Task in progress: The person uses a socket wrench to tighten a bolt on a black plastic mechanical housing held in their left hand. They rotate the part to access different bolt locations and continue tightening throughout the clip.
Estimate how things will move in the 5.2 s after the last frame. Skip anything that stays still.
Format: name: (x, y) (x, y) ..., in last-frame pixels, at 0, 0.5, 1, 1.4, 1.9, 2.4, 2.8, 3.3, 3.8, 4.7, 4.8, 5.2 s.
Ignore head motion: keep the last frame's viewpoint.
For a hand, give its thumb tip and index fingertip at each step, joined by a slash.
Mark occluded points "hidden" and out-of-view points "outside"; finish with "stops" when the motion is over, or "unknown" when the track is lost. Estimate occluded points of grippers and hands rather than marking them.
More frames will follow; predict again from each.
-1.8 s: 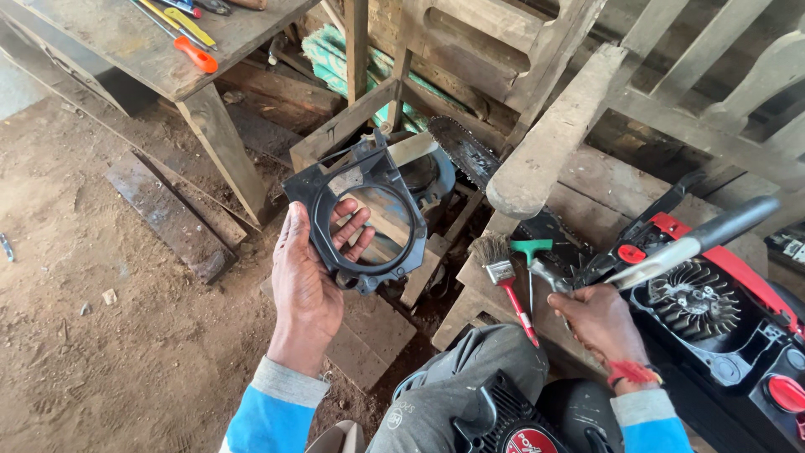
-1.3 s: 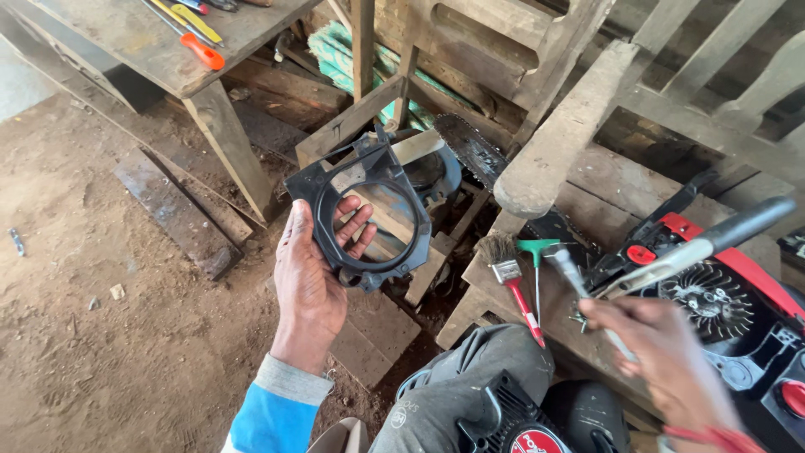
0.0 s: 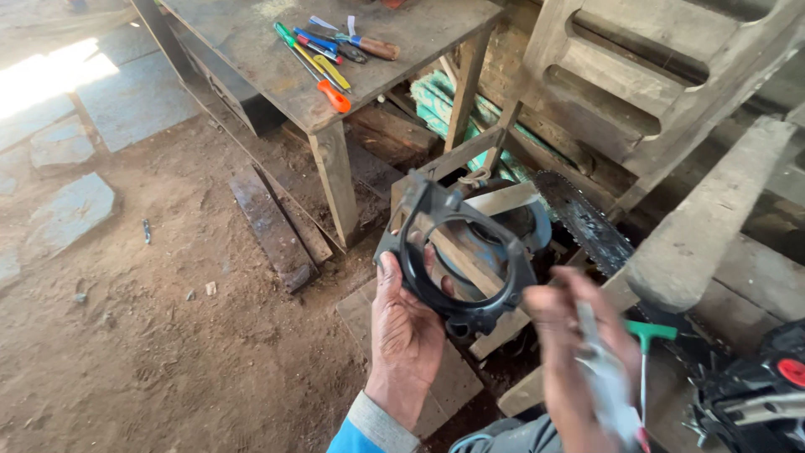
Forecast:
black plastic ring-shaped housing: (455, 258) (508, 286) (463, 241) (453, 233) (471, 230) (470, 231) (461, 236) stops
silver T-shaped socket wrench: (604, 371) (667, 304) (639, 322) (538, 345) (527, 331) (528, 333) (505, 347) (515, 344) (512, 340) (523, 330) (515, 338) (525, 330)
left hand: (382, 257)/(398, 250) (489, 282)/(470, 251) (450, 262)/(447, 241) (457, 275)/(449, 238) (452, 278)/(446, 246) (450, 276)/(448, 240) (443, 270)/(441, 231) (449, 270)/(453, 242) (444, 274)/(434, 236) (446, 272)/(441, 238) stops
right hand: (551, 304)/(555, 292) (570, 287)/(559, 265) (632, 266)/(596, 250) (494, 288)/(504, 269) (478, 278)/(483, 271) (478, 282)/(479, 274) (463, 290)/(466, 281) (464, 285)/(466, 275) (464, 283)/(464, 280) (467, 278)/(469, 264) (464, 286)/(466, 271) (469, 282)/(471, 267)

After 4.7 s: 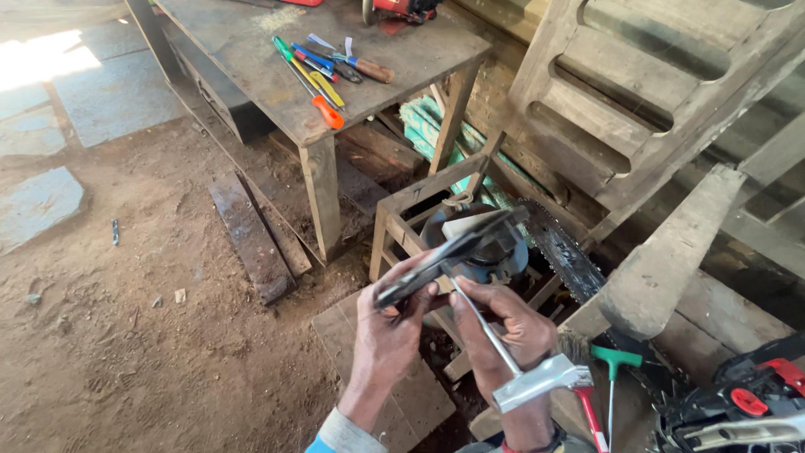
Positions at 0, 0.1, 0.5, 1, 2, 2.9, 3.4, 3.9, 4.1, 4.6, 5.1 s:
silver T-shaped socket wrench: (506, 352) (498, 360) (508, 353) (507, 348) (514, 342) (515, 336) (508, 344) (505, 340) (504, 341) (491, 335) (479, 345)
right hand: (455, 299)/(457, 285) (452, 306)/(454, 292) (457, 303)/(459, 288) (455, 300)/(456, 283) (453, 300)/(455, 287) (452, 297)/(453, 282) (446, 301)/(446, 288) (446, 300)/(446, 288) (440, 301)/(441, 285) (437, 299)/(438, 290) (428, 301)/(435, 288)

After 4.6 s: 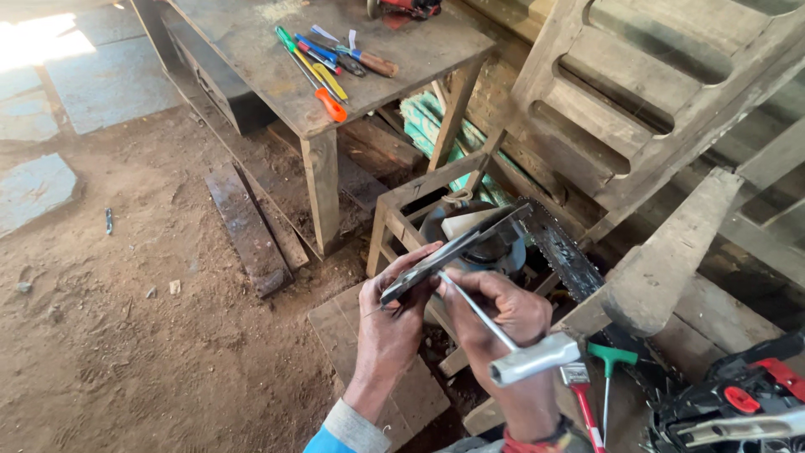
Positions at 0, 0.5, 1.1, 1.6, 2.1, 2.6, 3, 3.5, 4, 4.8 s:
black plastic ring-shaped housing: (454, 252) (453, 255) (445, 254) (442, 250) (453, 238) (456, 240) (456, 237) (457, 229) (478, 230) (467, 235)
silver T-shaped socket wrench: (499, 331) (486, 341) (494, 338) (502, 339) (502, 358) (498, 359) (510, 356) (540, 333) (530, 331) (531, 334)
left hand: (437, 278)/(438, 247) (429, 282)/(431, 242) (431, 290)/(431, 242) (434, 280)/(430, 249) (432, 282)/(438, 258) (436, 280)/(443, 260) (427, 282)/(431, 254) (440, 274)/(441, 248) (435, 275)/(432, 250) (435, 280)/(435, 277)
right hand: (446, 294)/(447, 285) (436, 296)/(443, 283) (438, 292)/(443, 276) (452, 293)/(455, 281) (464, 298)/(462, 288) (463, 295)/(460, 286) (472, 296)/(471, 296) (486, 279)/(482, 266) (483, 277)/(473, 270) (485, 278)/(473, 276)

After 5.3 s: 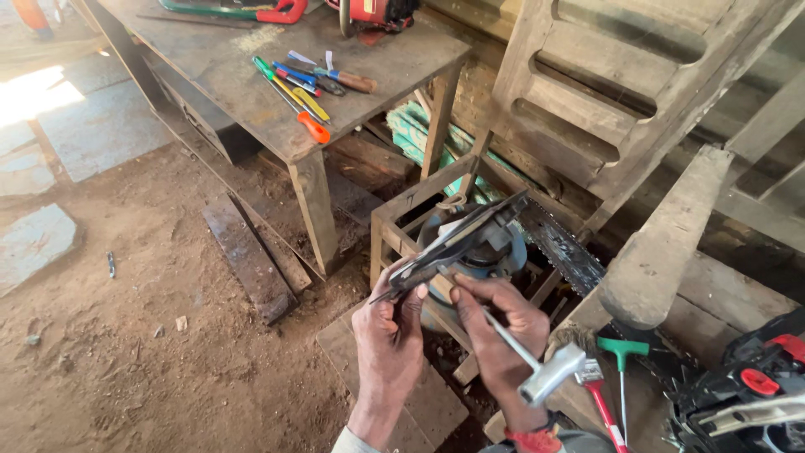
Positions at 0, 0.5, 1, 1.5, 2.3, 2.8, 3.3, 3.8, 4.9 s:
black plastic ring-shaped housing: (453, 247) (451, 249) (449, 247) (445, 246) (460, 259) (460, 256) (464, 269) (468, 268) (455, 252)
silver T-shaped socket wrench: (518, 345) (511, 351) (512, 339) (508, 331) (513, 333) (503, 343) (502, 364) (504, 359) (517, 369)
right hand: (455, 298)/(455, 287) (449, 297)/(451, 286) (443, 298)/(443, 282) (442, 297)/(441, 283) (449, 300)/(444, 292) (442, 302)/(441, 297) (438, 309)/(437, 296) (445, 301)/(448, 292) (447, 306)/(450, 294)

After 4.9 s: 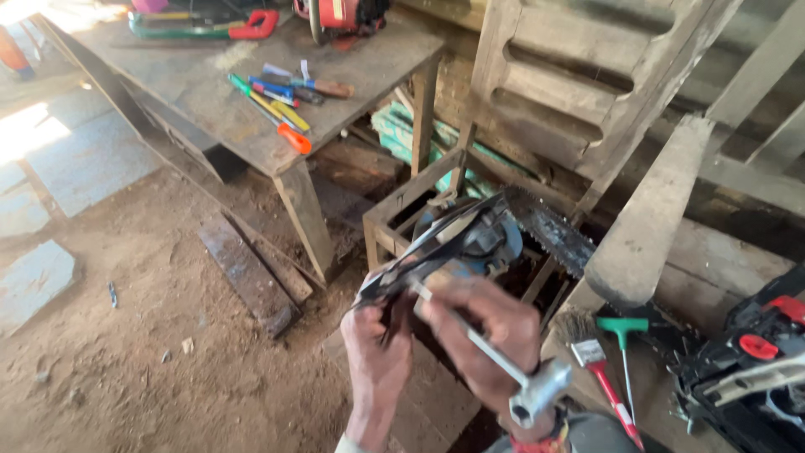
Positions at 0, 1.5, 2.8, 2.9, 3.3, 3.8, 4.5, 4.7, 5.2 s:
black plastic ring-shaped housing: (434, 249) (425, 234) (413, 226) (407, 226) (409, 227) (413, 230) (428, 244) (434, 250) (445, 256)
silver T-shaped socket wrench: (501, 359) (494, 358) (477, 376) (460, 376) (459, 380) (487, 364) (536, 341) (528, 337) (526, 343)
left hand: (409, 293)/(405, 273) (418, 302)/(418, 291) (411, 294)/(426, 282) (397, 292)/(415, 277) (392, 286)/(425, 281) (400, 279)/(423, 275) (431, 295)/(432, 285) (427, 290)/(419, 275) (425, 300)/(421, 264)
right hand: (427, 303)/(430, 291) (448, 300)/(448, 292) (440, 296)/(446, 292) (428, 314)/(436, 301) (419, 319)/(427, 300) (446, 304)/(449, 292) (476, 296)/(473, 281) (467, 291)/(464, 283) (468, 286)/(465, 290)

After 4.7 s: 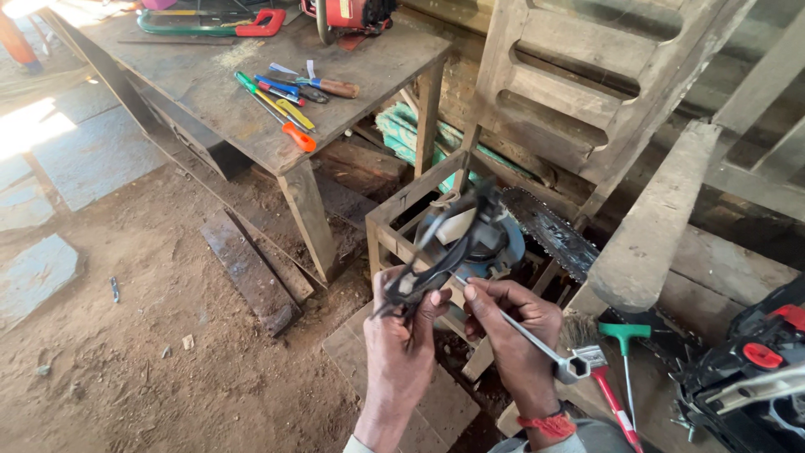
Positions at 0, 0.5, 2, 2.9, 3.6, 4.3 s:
black plastic ring-shaped housing: (440, 249) (450, 255) (459, 254) (415, 244) (427, 249) (434, 254)
silver T-shaped socket wrench: (533, 338) (531, 345) (530, 346) (526, 377) (544, 350) (574, 328)
left hand: (432, 289)/(424, 274) (429, 299)/(426, 263) (430, 302)/(429, 270) (411, 282)/(430, 270) (420, 283)/(441, 276) (416, 287)/(427, 277)
right hand: (472, 291)/(469, 283) (473, 286)/(470, 290) (470, 288)/(469, 288) (479, 301)/(479, 305) (487, 290)/(486, 284) (507, 258)/(489, 269)

